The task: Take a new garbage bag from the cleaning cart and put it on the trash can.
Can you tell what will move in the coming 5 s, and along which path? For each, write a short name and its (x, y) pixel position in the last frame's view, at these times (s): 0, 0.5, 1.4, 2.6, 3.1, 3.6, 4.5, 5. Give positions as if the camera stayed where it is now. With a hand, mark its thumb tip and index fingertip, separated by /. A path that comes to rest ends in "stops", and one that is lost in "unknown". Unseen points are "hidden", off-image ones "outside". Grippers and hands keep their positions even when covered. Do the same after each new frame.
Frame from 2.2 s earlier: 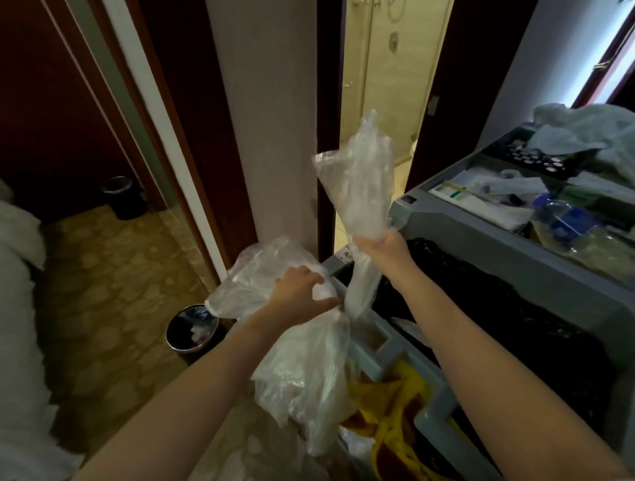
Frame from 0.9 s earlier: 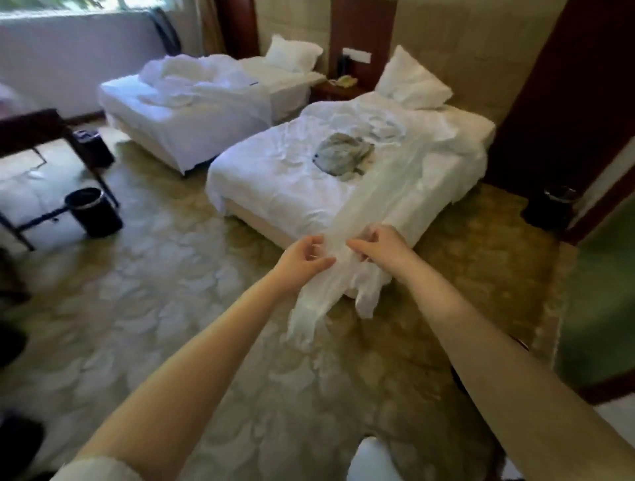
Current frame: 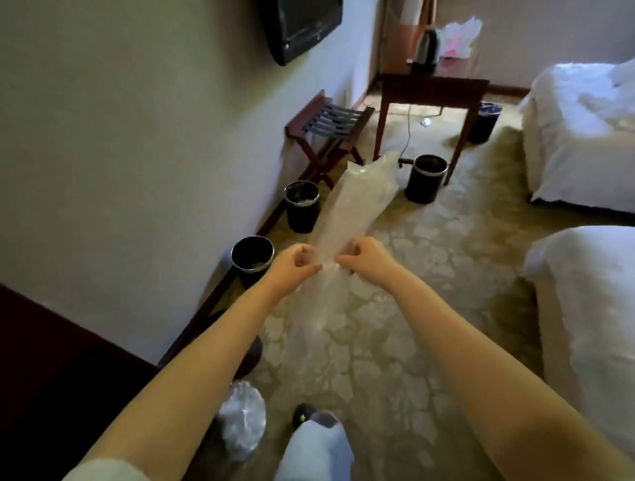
clear plastic bin liner: (335, 243) (238, 191) (188, 252) (202, 323) (202, 325) (188, 310) (205, 326) (211, 328)
left hand: (323, 265)/(318, 253) (232, 210)/(230, 208) (201, 265)/(186, 272) (209, 335)/(209, 336) (202, 330)/(190, 327) (210, 318)/(189, 329) (203, 342)/(201, 343) (206, 328)/(201, 331)
right hand: (334, 257)/(348, 262) (242, 199)/(252, 198) (192, 256)/(200, 254) (211, 312)/(205, 310) (206, 316)/(210, 314) (196, 312)/(194, 315) (216, 314)/(215, 311) (211, 322)/(208, 320)

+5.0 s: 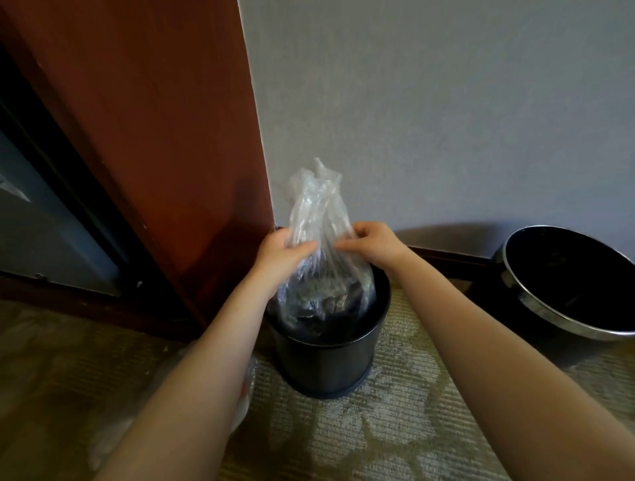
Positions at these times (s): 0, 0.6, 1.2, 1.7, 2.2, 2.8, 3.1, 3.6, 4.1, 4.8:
clear plastic bin liner: (322, 253) (322, 258) (325, 270) (335, 269) (355, 291) (327, 270) (333, 279) (311, 270) (311, 263) (318, 270)
left hand: (315, 242)/(309, 238) (289, 230)/(286, 235) (304, 248)/(308, 245) (279, 215)/(266, 231) (346, 225)/(335, 248) (269, 242)/(256, 240) (335, 276)/(330, 228) (262, 257)/(272, 253) (300, 241)/(297, 242) (283, 283)/(284, 288)
right hand: (334, 245)/(337, 240) (348, 231)/(352, 230) (315, 229)/(298, 188) (366, 253)/(364, 254) (342, 275)/(368, 261) (354, 254)/(373, 247) (346, 251)/(349, 238) (363, 265)/(353, 246) (340, 310)/(328, 278) (387, 256)/(386, 251)

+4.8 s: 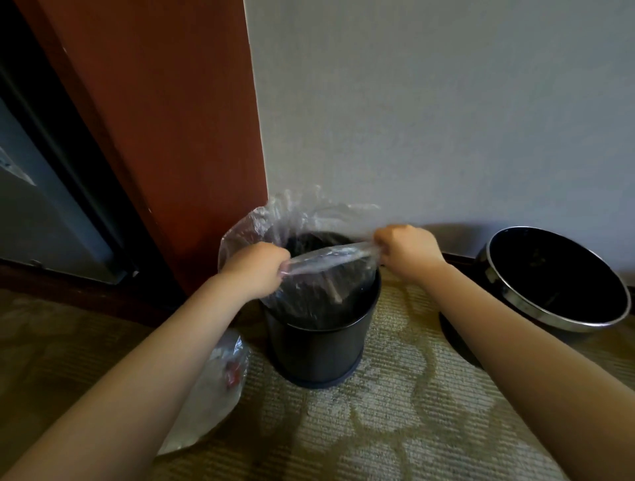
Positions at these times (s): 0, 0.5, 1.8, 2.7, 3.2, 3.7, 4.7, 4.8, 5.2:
clear plastic bin liner: (313, 260) (321, 256) (315, 299) (314, 275) (315, 289) (314, 296) (312, 294) (313, 292) (315, 299)
left hand: (279, 271)/(280, 275) (290, 287)/(294, 286) (304, 342)/(294, 345) (289, 247)/(287, 222) (307, 249)/(290, 228) (283, 275)/(274, 268) (287, 337)/(281, 319) (305, 354)/(301, 318) (300, 315)/(280, 312)
right hand: (378, 248)/(378, 244) (349, 280)/(345, 276) (351, 344)/(352, 335) (342, 254)/(345, 209) (330, 248)/(337, 219) (344, 265)/(347, 259) (367, 333)/(366, 303) (357, 343)/(349, 299) (335, 330)/(337, 306)

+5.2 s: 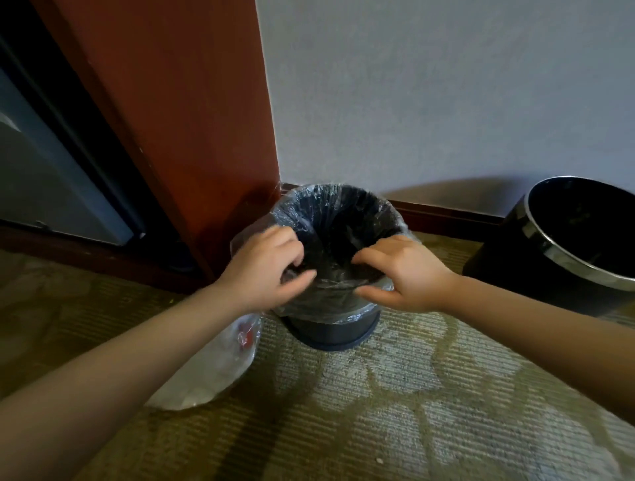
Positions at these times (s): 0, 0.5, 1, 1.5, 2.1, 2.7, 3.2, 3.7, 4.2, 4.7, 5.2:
clear plastic bin liner: (332, 253) (336, 242) (335, 247) (334, 245) (337, 250) (334, 244) (335, 247) (348, 237) stops
left hand: (316, 270)/(294, 268) (275, 221)/(274, 237) (270, 217)/(263, 232) (341, 275)/(310, 293) (320, 255)/(319, 253) (315, 239)/(318, 240) (310, 244)/(312, 242) (337, 213)/(342, 220) (356, 232)/(353, 241) (434, 166)/(429, 164) (552, 207)/(531, 186)
right hand: (354, 286)/(356, 263) (300, 306)/(283, 269) (359, 367)/(344, 357) (373, 254)/(386, 270) (354, 234)/(346, 231) (326, 284)/(340, 300) (351, 256)/(348, 243) (401, 174)/(402, 167) (420, 280)/(411, 260) (467, 192)/(469, 181) outside

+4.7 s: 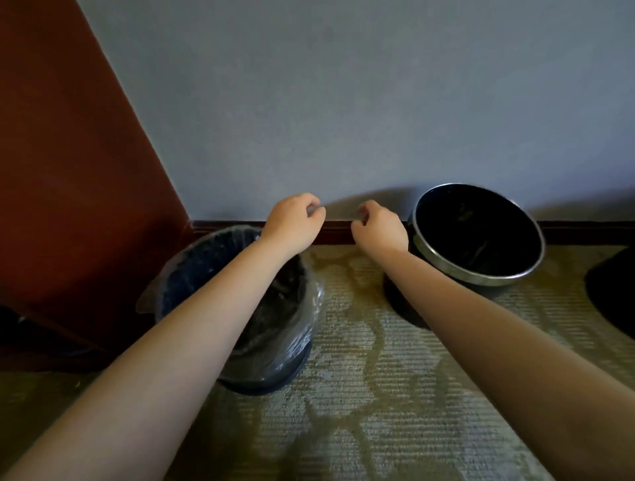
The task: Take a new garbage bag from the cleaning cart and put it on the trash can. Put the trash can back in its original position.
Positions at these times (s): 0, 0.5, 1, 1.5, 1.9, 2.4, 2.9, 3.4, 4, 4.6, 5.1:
black trash can sleeve with silver rim: (468, 250) (455, 253) (458, 253) (479, 273) (520, 234) (454, 101) (239, 180) (206, 229) (237, 301) (230, 307) (213, 306)
tied translucent garbage bag: (149, 445) (149, 445) (149, 445) (149, 445) (149, 445) (149, 445) (149, 445) (149, 445) (149, 445) (149, 445) (96, 445)
left hand: (320, 204)/(318, 199) (431, 221)/(415, 201) (426, 244)/(410, 211) (421, 279)/(408, 231) (438, 237)/(423, 172) (321, 57)/outside (86, 121)/(95, 34) (80, 202)/(76, 131) (162, 310)/(162, 262) (139, 283)/(124, 266) outside/(1, 415)
right hand: (359, 219)/(361, 205) (521, 229)/(533, 212) (526, 254)/(554, 232) (563, 317)/(590, 268) outside outside (385, 121)/(379, 67) (312, 190)/(307, 141) (297, 283)/(307, 242) (262, 271)/(264, 258) (75, 401)/(78, 385)

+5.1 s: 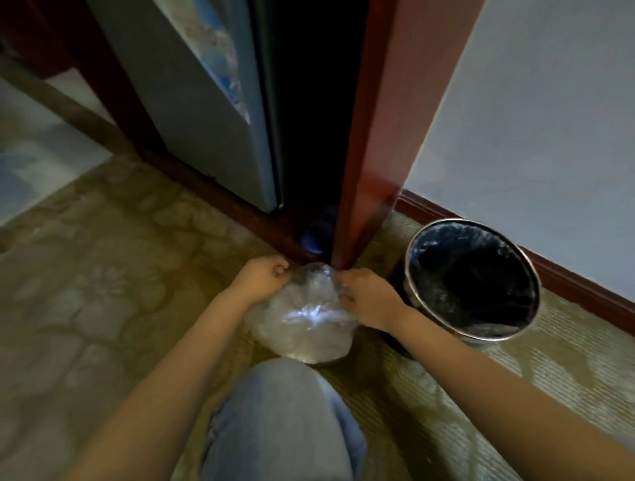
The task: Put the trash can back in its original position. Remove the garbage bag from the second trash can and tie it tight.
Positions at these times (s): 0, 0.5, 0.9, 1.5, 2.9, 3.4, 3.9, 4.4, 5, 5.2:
tied translucent garbage bag: (306, 317) (297, 316) (297, 311) (177, 83) hidden hidden hidden hidden hidden hidden
left hand: (286, 276)/(285, 271) (286, 333)/(282, 314) (295, 310)/(287, 299) (172, 139)/(198, 106) unknown
right hand: (338, 293)/(334, 282) (326, 324)/(321, 291) (319, 287)/(315, 295) (286, 120)/(257, 73) unknown

